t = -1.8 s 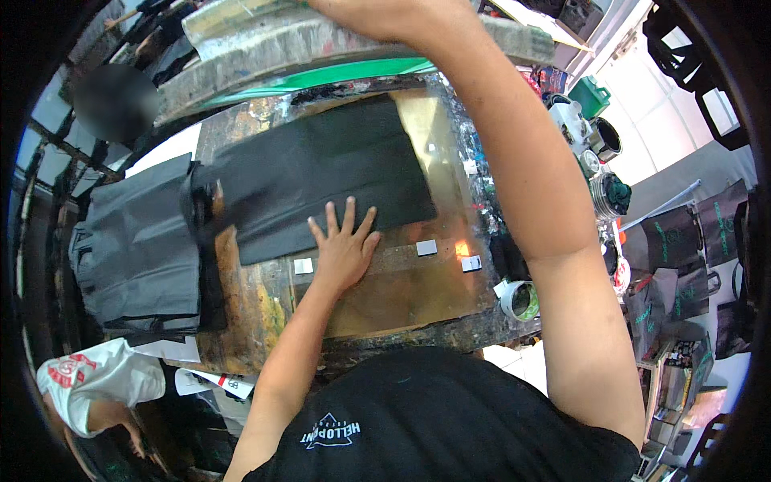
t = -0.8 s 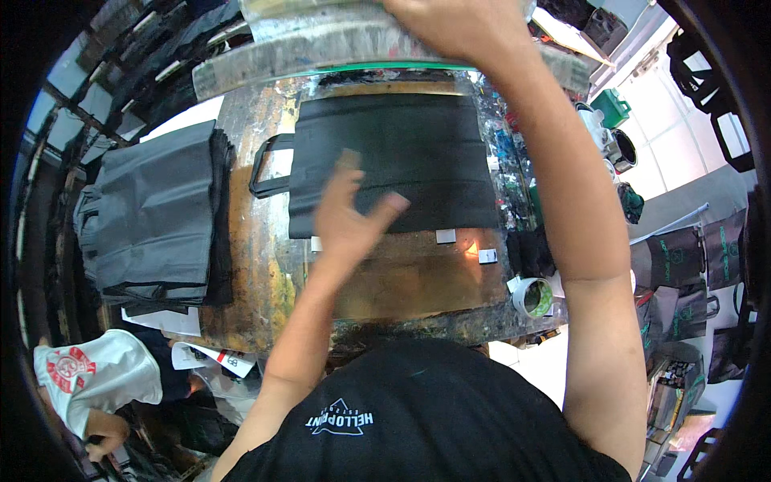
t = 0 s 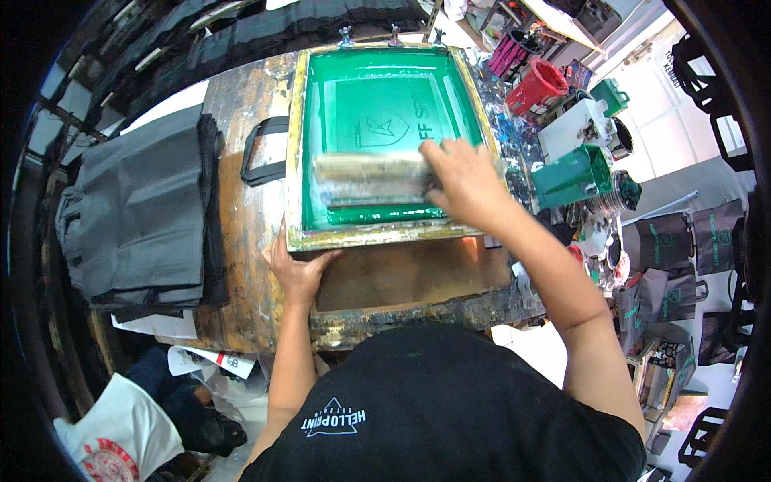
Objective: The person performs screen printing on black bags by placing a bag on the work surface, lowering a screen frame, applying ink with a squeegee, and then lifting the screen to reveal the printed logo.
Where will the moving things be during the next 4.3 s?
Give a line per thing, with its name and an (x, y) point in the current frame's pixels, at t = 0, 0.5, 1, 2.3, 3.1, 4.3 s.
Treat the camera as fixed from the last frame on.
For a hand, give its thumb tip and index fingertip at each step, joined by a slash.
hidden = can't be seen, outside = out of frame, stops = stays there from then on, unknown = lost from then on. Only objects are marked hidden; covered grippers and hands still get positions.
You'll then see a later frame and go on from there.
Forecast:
wooden screen frame with green mesh: (385, 135) (396, 137) (397, 138) (418, 119) (418, 119) (426, 72)
wooden squeegee: (392, 177) (383, 97) (373, 52) (381, 97) (398, 208) (401, 24)
left hand: (335, 255)/(285, 219) (337, 271)/(283, 236) (333, 270)/(281, 239) (371, 106)/(332, 101) (389, 223)/(347, 208) (296, 173)/(236, 158)
right hand: (435, 191)/(426, 153) (411, 102)/(398, 78) (395, 60)/(387, 36) (420, 107)/(413, 93) (439, 219)/(435, 194) (420, 34)/(448, 8)

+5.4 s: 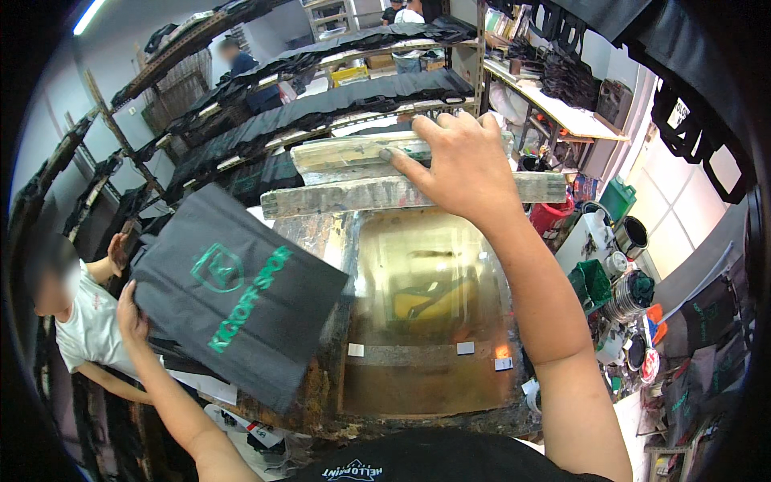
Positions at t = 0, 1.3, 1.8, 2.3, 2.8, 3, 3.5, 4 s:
wooden squeegee: (392, 154) (385, 151) (385, 149) (392, 156) (395, 149) (371, 156) (375, 153) (384, 150)
black tote bag: (235, 293) (92, 441) (92, 441) (92, 441) (92, 441) (92, 441) hidden hidden
black tote bag: (205, 293) (205, 293) (205, 293) (198, 289) (309, 288) (358, 281) (419, 281) (421, 283)
left hand: (130, 282)/(136, 277) (243, 351)/(235, 342) (240, 349)/(216, 330) (207, 326)/(201, 324) (376, 314)/(364, 313) (436, 343)/(417, 308) (467, 375)/(457, 332) (472, 378)/(457, 334)
right hand: (394, 158)/(424, 136) (413, 159)/(438, 133) (409, 158)/(434, 135) (398, 160)/(430, 142) (398, 151)/(427, 128) (387, 157)/(418, 127) (383, 138)/(423, 124) (384, 140)/(427, 131)

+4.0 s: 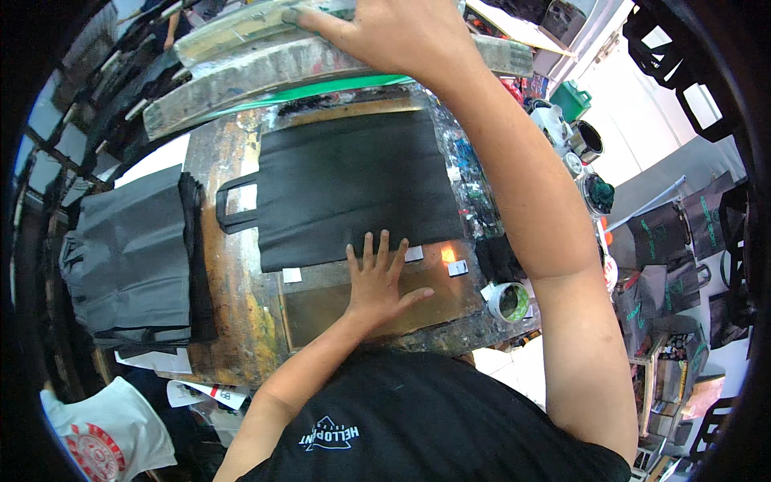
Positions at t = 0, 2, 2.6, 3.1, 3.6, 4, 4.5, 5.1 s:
wooden screen frame with green mesh: (337, 72) (340, 144) (353, 173) (353, 194) (359, 197) (354, 183) stops
wooden squeegee: (295, 24) (332, 178) (350, 227) (339, 166) (332, 100) (327, 102) (338, 101) (347, 164)
black tote bag: (355, 187) (235, 200) stops
left hand: (427, 288)/(403, 239) (277, 248)/(248, 223) (309, 292)/(262, 265) (307, 307)/(260, 283) (306, 311)/(262, 290) (290, 205)/(249, 159) (321, 109)/(290, 103) (329, 179)/(291, 179)
right hand: (293, 8)/(351, 2) (364, 191)/(369, 149) (392, 234)/(384, 198) (372, 173)/(358, 141) (355, 105)/(347, 81) (356, 100)/(344, 79) (378, 105)/(371, 91) (397, 164)/(388, 151)

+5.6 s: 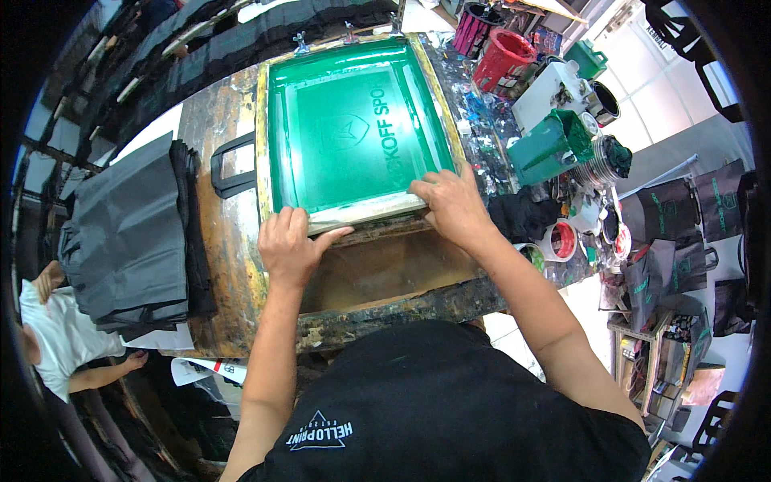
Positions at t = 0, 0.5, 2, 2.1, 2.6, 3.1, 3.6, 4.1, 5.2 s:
wooden screen frame with green mesh: (359, 135) (359, 135) (326, 34) (327, 30) (314, 30) (319, 25) (315, 20) (315, 26) (329, 23)
wooden squeegee: (367, 213) (361, 220) outside outside outside outside outside stops
black tote bag: (231, 166) (231, 166) (362, 122) (350, 123) (181, 245) hidden hidden hidden hidden
black tote bag: (127, 235) (127, 235) (127, 235) (127, 235) (127, 235) (127, 235) (127, 235) (132, 240) (146, 398)
left hand: (344, 229)/(301, 228) (315, 265)/(259, 221) (255, 163)/(241, 141) (228, 143)/(218, 122) (90, 289)/(79, 273) (143, 292)/(128, 281) (189, 291)/(168, 279) (171, 287)/(163, 284) unknown
right hand: (428, 210)/(419, 193) (403, 228)/(385, 206) outside outside outside outside outside outside outside

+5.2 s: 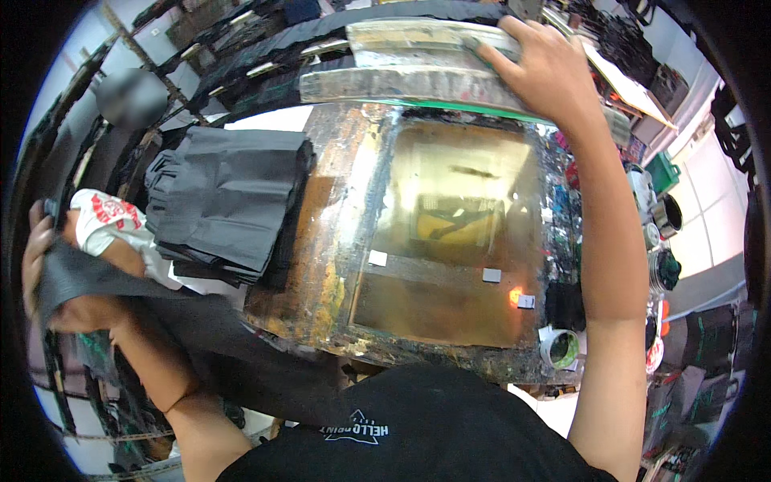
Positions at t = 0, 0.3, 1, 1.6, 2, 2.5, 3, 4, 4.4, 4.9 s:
wooden screen frame with green mesh: (458, 92) (460, 89) (467, 93) (470, 96) (449, 109) (465, 102) (455, 171) (452, 199) (453, 212) (452, 207)
wooden squeegee: (446, 42) (445, 37) (422, 50) (430, 50) (423, 52) (413, 54) (449, 190) (433, 237) (443, 149) (446, 108)
black tote bag: (181, 325) (317, 277) (415, 236) (452, 200) (449, 201) (449, 203) (336, 174) stops
left hand: (78, 245)/(75, 250) (353, 198)/(371, 186) (443, 271)/(430, 231) (494, 232)/(474, 185) (469, 258)/(460, 226) (463, 259)/(452, 225) (365, 229)/(343, 204) (380, 286)/(344, 247) (375, 297)/(339, 260) (374, 297)/(339, 255)
right hand: (485, 49)/(508, 23) (465, 28)/(506, 41) (469, 32)/(510, 47) (462, 29)/(498, 35) (468, 31)/(509, 42) (460, 35)/(498, 49) (485, 211)/(491, 174) (478, 252)/(472, 226) (477, 160)/(469, 132) (475, 118)/(468, 93)

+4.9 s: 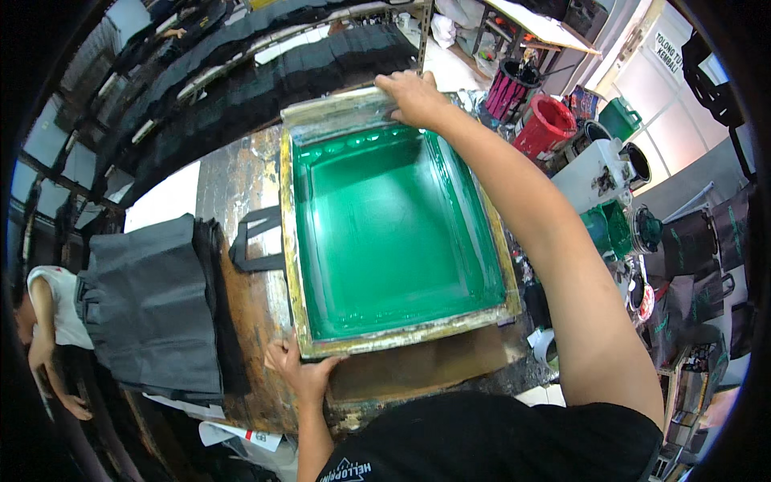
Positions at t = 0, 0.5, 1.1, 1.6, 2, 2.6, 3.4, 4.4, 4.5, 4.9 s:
wooden screen frame with green mesh: (395, 227) (400, 231) (400, 231) (400, 231) (400, 231) (400, 231) (404, 232) (353, 109) (361, 118) (361, 113)
wooden squeegee: (355, 112) (366, 125) (370, 125) (382, 177) (400, 274) (411, 316) (405, 319) (307, 53) (308, 59) (322, 44)
black tote bag: (255, 241) (255, 241) (255, 241) (255, 241) (255, 241) (255, 241) (255, 241) (384, 215) (386, 214) (270, 272)
left hand: (346, 357)/(292, 329) (334, 248)/(283, 193) (353, 137)/(319, 133) (361, 194)/(325, 189) (379, 291)/(340, 292) (381, 348)/(340, 308) (308, 346)/(273, 324) (320, 293)/(288, 271) (303, 282)/(282, 259) (129, 279)/(126, 247)
right hand: (393, 114)/(378, 86) (406, 123)/(389, 102) (412, 127)/(405, 111) (431, 177)/(422, 160) (457, 269)/(450, 252) (459, 313)/(445, 285) (462, 317)/(438, 295) (339, 12)/(421, 16) outside/(437, 18) (371, 34)/outside

